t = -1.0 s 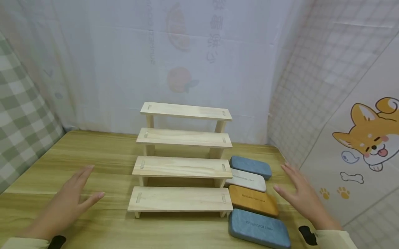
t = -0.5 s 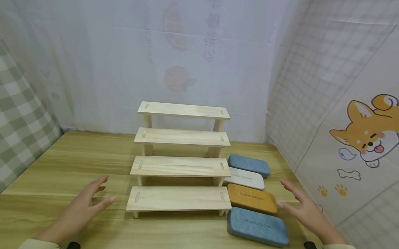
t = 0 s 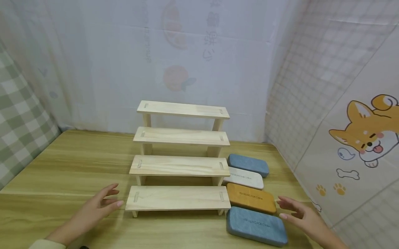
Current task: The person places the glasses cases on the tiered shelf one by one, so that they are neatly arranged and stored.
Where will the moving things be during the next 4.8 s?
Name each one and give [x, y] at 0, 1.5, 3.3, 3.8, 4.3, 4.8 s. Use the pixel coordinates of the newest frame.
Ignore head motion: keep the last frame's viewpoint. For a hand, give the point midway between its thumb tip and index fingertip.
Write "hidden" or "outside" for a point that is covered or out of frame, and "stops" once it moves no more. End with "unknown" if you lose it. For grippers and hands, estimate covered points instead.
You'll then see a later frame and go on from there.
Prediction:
blue glasses case: [257, 225] [256, 225] [265, 225] [268, 202] [260, 168] [242, 139]
left hand: [122, 194] [133, 195] [136, 194] stops
right hand: [284, 205] [280, 231] [286, 222] [292, 204] [282, 170] [263, 141]

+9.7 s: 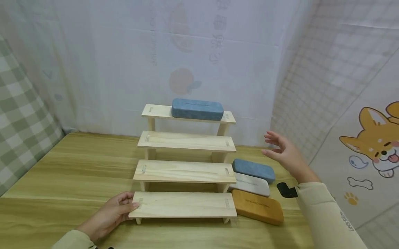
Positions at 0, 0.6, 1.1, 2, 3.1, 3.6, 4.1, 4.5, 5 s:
orange glasses case: [257, 207] [257, 207] [257, 207] [258, 207] [258, 207] [263, 208] [268, 200] [273, 187] [269, 169]
right hand: [269, 140] [278, 171] [278, 191] [279, 210] [278, 211] [285, 211] [293, 206] [296, 194] [292, 174]

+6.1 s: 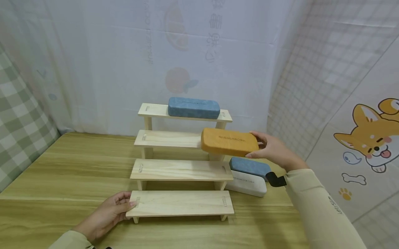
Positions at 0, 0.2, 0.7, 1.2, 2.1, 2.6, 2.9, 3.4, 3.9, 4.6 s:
orange glasses case: [229, 142] [223, 139] [210, 136] [199, 136] [193, 135] stops
right hand: [250, 145] [243, 142] [230, 137] [220, 136] [214, 134] [214, 134] [214, 135] [215, 134] [234, 142] [259, 157]

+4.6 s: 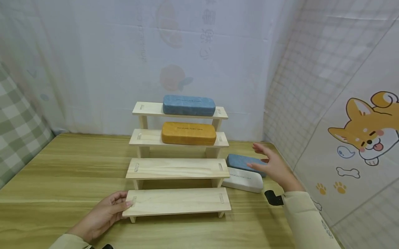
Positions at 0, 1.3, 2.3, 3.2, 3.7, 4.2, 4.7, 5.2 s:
white glasses case: [243, 180] [243, 180] [242, 180] [244, 180] [248, 179] [258, 171] [262, 168] [257, 169]
right hand: [255, 154] [264, 177] [259, 183] [260, 184] [267, 182] [279, 177] [283, 174] [277, 172]

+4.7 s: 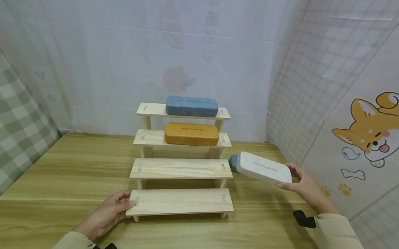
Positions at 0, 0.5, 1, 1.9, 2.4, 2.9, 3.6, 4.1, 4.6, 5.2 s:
white glasses case: [264, 169] [259, 169] [241, 168] [215, 166] [202, 166] [197, 165] [193, 166] stops
right hand: [286, 175] [280, 174] [264, 171] [237, 168] [224, 168] [218, 166] [213, 166] [212, 167] [212, 165] [216, 164]

